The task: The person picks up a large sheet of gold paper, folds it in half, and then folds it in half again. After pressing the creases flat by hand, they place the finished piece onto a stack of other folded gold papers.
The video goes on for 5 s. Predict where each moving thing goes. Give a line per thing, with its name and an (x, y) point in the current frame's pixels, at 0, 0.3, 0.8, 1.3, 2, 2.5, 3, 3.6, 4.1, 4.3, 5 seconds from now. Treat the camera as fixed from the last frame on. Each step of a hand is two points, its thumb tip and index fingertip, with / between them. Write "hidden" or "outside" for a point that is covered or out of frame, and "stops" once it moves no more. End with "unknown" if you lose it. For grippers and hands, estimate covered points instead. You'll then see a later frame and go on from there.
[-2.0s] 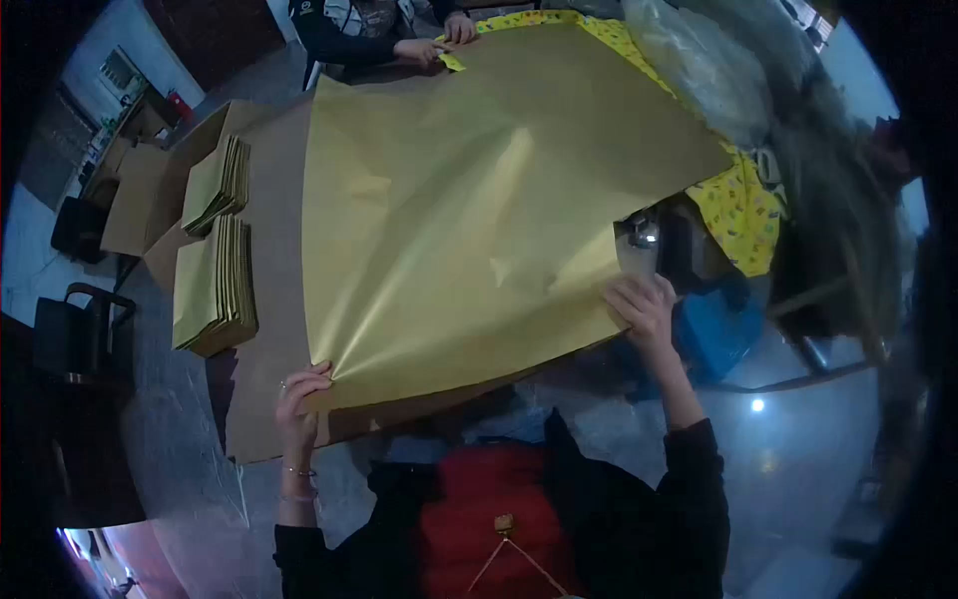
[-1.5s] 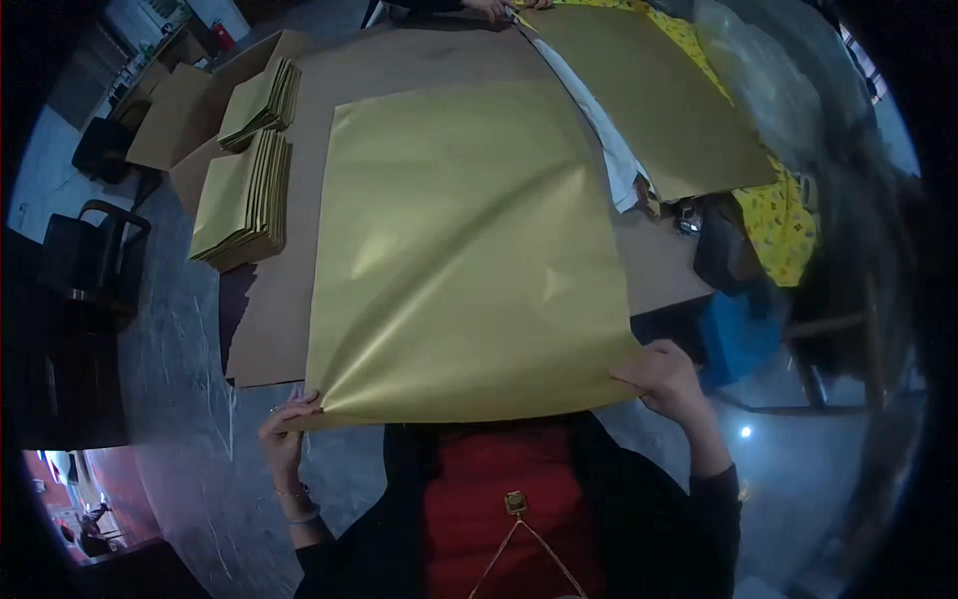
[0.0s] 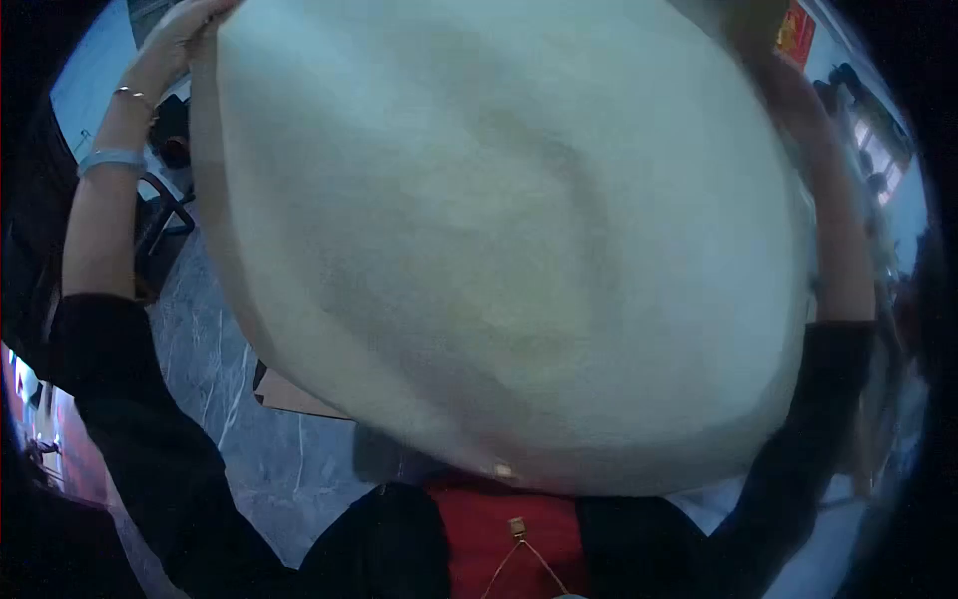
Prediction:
large gold paper sheet: (501, 240) (500, 246) (483, 278) (468, 227) (459, 256) (469, 254) (460, 256) (461, 257) (458, 264) (458, 270) (464, 274)
left hand: outside (331, 39)/(334, 43) (354, 90)/(356, 94) (345, 175)/(343, 178) (339, 261)/(351, 252) (338, 267)/(353, 253) (339, 264)/(353, 257) (337, 274)/(351, 264) (340, 295)/(346, 281) (410, 336)/(414, 314) (420, 342)/(427, 331)
right hand: (759, 56)/(743, 48) (666, 77)/(664, 75) (633, 134)/(628, 127) (603, 188)/(603, 178) (596, 298)/(596, 292) (593, 321)/(594, 322) (574, 324)/(590, 332) (581, 313)/(583, 318) (580, 338)/(583, 349) (580, 338)/(583, 349) (582, 346)/(586, 354)

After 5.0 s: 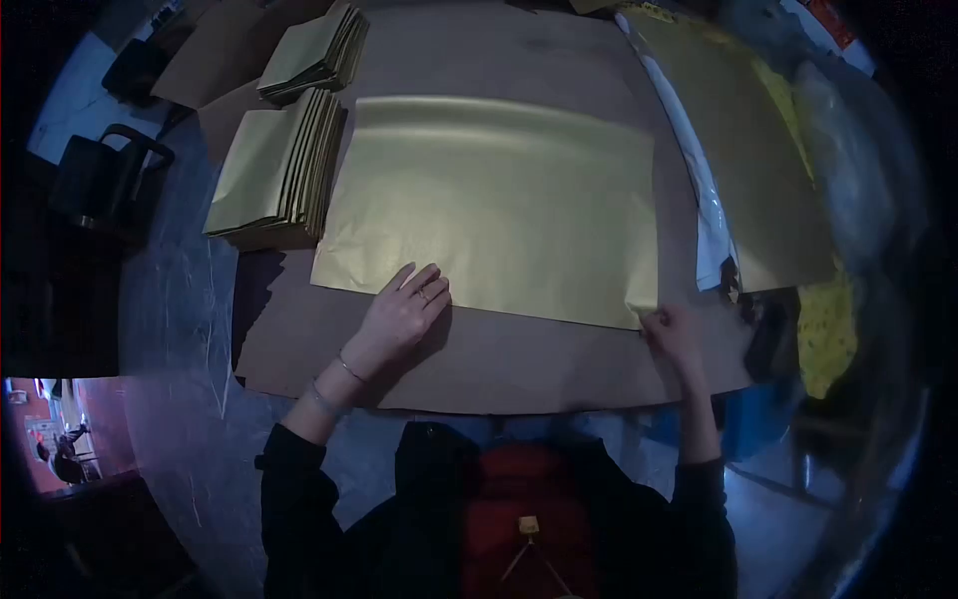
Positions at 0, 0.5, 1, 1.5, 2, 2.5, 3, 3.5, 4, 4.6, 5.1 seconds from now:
large gold paper sheet: (494, 207) (490, 205) (485, 199) (485, 196) (480, 192) (478, 192) (465, 198) (488, 199) (496, 205) (495, 204) (504, 204)
left hand: (435, 311)/(444, 294) (434, 315)/(443, 295) (440, 320)/(444, 298) (452, 319)/(443, 304) (438, 323)/(444, 293) (440, 321)/(442, 292) (455, 300)/(438, 308) (497, 115)/(491, 95) (493, 120)/(484, 99) (421, 110)/(410, 94) (380, 113)/(368, 98)
right hand: (644, 315)/(646, 322) (648, 307)/(661, 307) (510, 441)/(496, 449) (563, 478)/(551, 481) (483, 260)/(469, 226) (485, 145)/(485, 119) (491, 128)/(491, 104) (500, 128)/(496, 108) (541, 131)/(547, 108) (612, 136)/(621, 118) (620, 136)/(626, 114)

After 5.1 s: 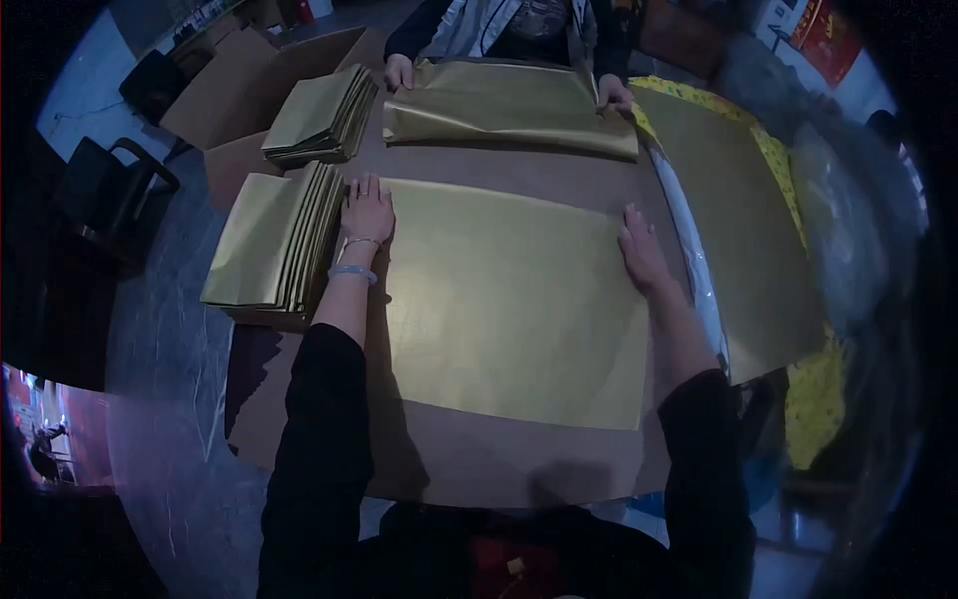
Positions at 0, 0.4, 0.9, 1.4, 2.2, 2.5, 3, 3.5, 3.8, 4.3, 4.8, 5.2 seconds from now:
large gold paper sheet: (501, 299) (500, 306) (515, 310) (523, 302) (534, 404) (523, 429) (510, 399) (515, 389) (504, 385) (508, 379) stops
right hand: (621, 231)/(629, 206) (619, 223)/(631, 215) (638, 222)/(630, 226) (666, 266)/(668, 270) (606, 516)/(606, 504) (663, 514)/(662, 499) (623, 486)/(612, 472) (626, 425)/(627, 428) (619, 404)/(624, 413) (624, 390)/(627, 405) stops

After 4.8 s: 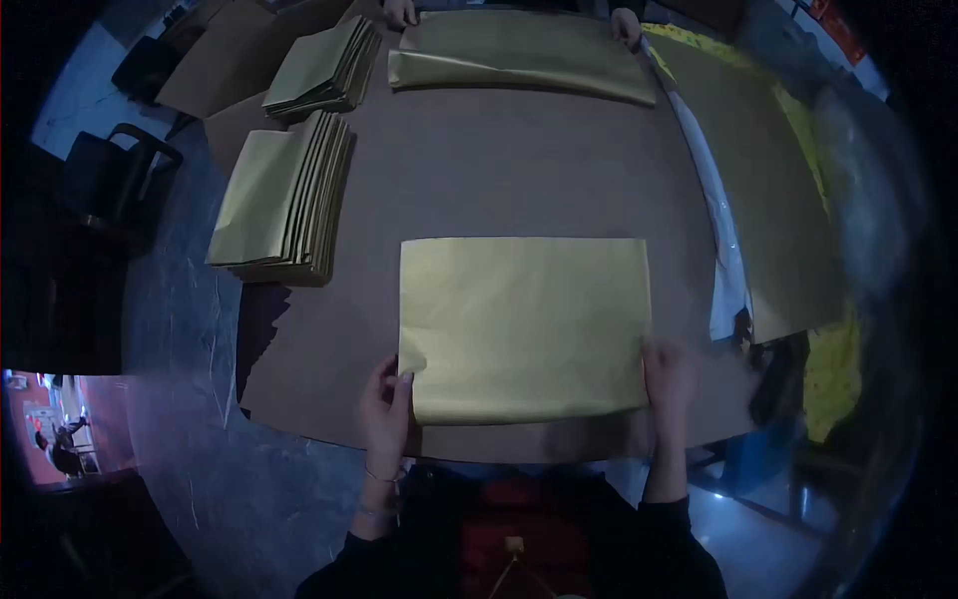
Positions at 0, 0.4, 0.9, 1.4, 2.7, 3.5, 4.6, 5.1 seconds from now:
left hand: (406, 374)/(394, 358) (406, 374)/(394, 360) (407, 374)/(397, 360) (407, 374)/(396, 359) (437, 367)/(432, 340) (448, 366)/(435, 336) stops
right hand: (643, 344)/(650, 355) (646, 342)/(654, 358) (646, 340)/(652, 354) (645, 343)/(653, 356) (645, 339)/(652, 353) (644, 342)/(651, 352) (634, 283)/(647, 250) (622, 292)/(631, 258)

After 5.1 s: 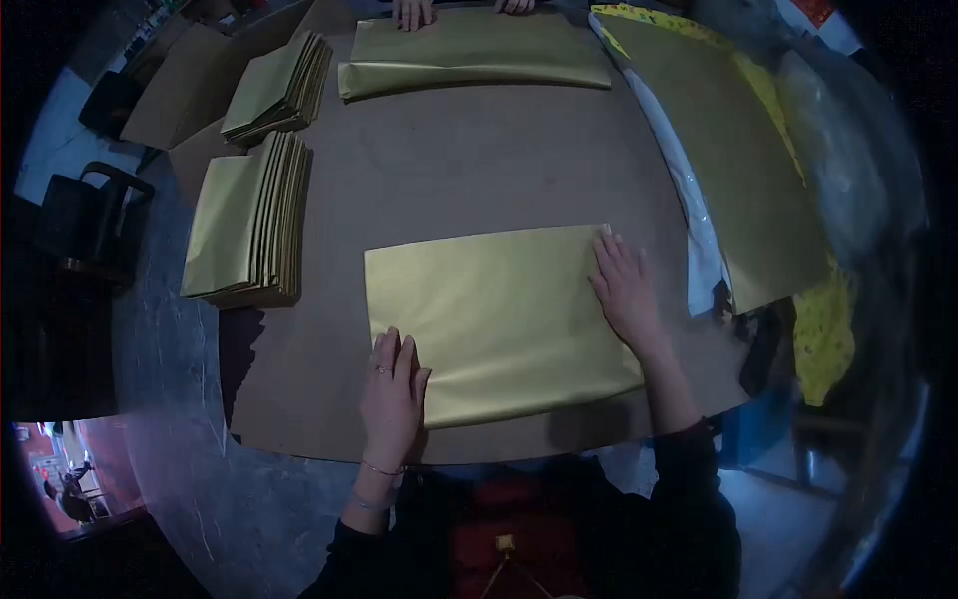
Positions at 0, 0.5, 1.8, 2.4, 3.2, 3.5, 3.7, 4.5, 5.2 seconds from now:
left hand: (423, 372)/(408, 341) (508, 332)/(502, 288) (487, 286)/(450, 249) (440, 290)/(399, 257) (441, 292)/(424, 258) stops
right hand: (593, 278)/(600, 242) (596, 276)/(598, 244) (597, 274)/(607, 239) (594, 275)/(604, 240) (525, 352)/(536, 314) (634, 339)/(651, 306) (663, 358)/(668, 342) (643, 380)/(657, 381) (627, 328)/(642, 292)

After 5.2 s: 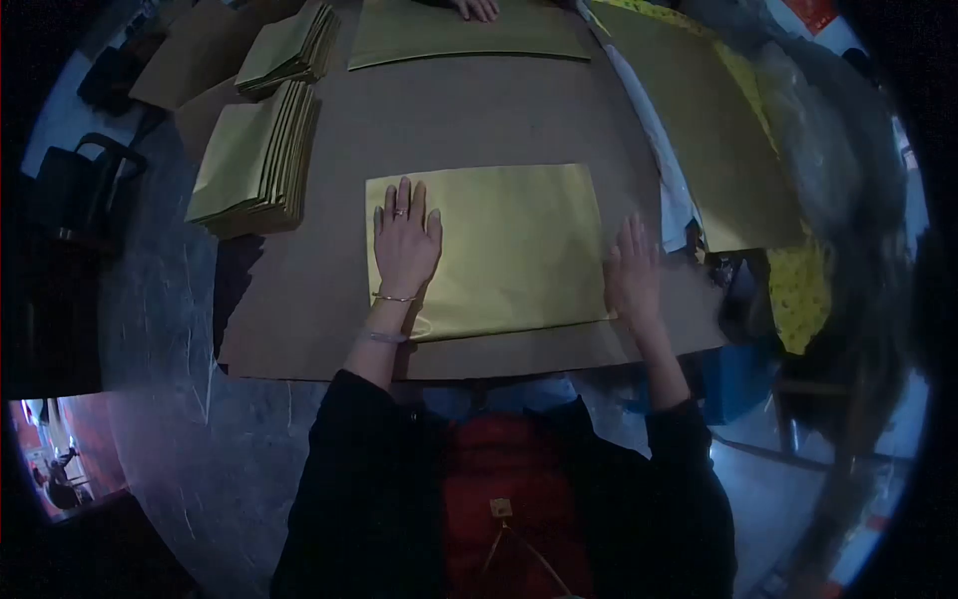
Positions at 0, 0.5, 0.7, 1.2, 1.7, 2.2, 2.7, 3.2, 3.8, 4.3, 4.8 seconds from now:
large gold paper sheet: (488, 250) (479, 251) (478, 250) (478, 251) (491, 250) (493, 250) (485, 252) (481, 251) (429, 252) stops
left hand: (433, 214)/(419, 185) (505, 238)/(488, 200) (567, 285)/(554, 245) (431, 308)/(406, 272) (428, 307)/(408, 273) (427, 307)/(402, 273) (523, 369)/(516, 322) (513, 372)/(506, 325) (433, 385)/(430, 359) (404, 373)/(385, 344) (402, 374)/(384, 345)
right hand: (605, 253)/(617, 222) (563, 223)/(572, 194) unknown

